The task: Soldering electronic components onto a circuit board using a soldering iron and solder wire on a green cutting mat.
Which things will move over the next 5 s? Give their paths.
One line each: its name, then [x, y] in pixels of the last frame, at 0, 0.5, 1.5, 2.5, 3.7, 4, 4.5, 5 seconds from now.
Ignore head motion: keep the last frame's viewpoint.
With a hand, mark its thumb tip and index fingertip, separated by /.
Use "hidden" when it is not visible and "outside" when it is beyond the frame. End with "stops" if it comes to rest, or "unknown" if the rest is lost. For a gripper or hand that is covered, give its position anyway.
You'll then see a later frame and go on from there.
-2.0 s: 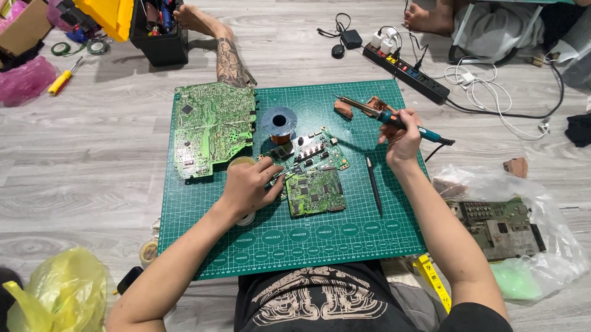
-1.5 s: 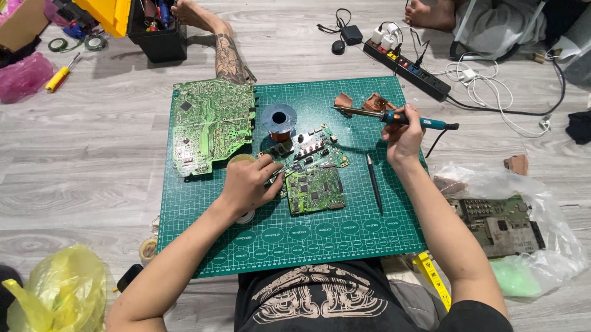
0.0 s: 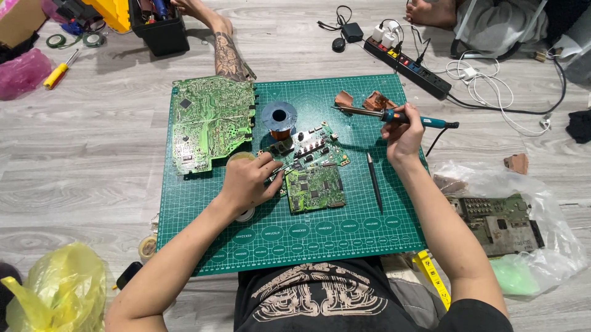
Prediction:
teal-handled soldering iron: [395, 116] [395, 117] [395, 116] [391, 128] [378, 138] stops
right hand: [411, 104]/[399, 110] [411, 103]/[399, 110] [411, 102]/[398, 109] [404, 107]/[395, 122] [377, 118]/[376, 134] [377, 118]/[376, 135] [373, 121]/[371, 137] [372, 120]/[371, 136]

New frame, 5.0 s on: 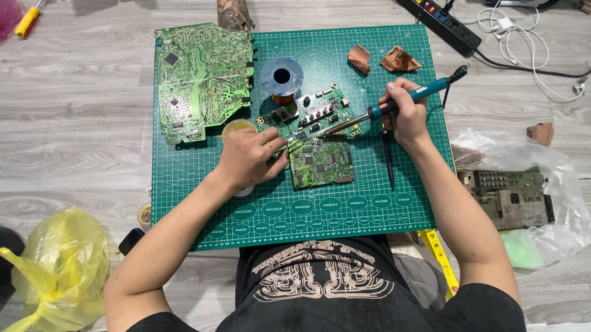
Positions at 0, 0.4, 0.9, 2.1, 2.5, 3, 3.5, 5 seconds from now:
teal-handled soldering iron: [392, 104] [395, 104] [392, 105] [387, 102] [388, 103] [390, 103] [389, 102] [415, 89]
metal tweezers: [282, 148] [283, 147] [284, 147] [282, 148] [283, 147] [277, 135] [275, 130] [277, 127]
left hand: [287, 146]/[283, 145] [288, 146]/[285, 144] [289, 145]/[284, 144] [289, 146]/[284, 143] [289, 146]/[285, 142] [277, 136]/[277, 131] [267, 135]/[269, 129] [270, 133]/[272, 126]
right hand: [392, 82]/[388, 101] [394, 81]/[389, 100] [389, 83]/[386, 103] [388, 80]/[385, 98] [387, 81]/[383, 99] [391, 81]/[388, 98] [389, 80]/[386, 97] [435, 65]/[413, 82]

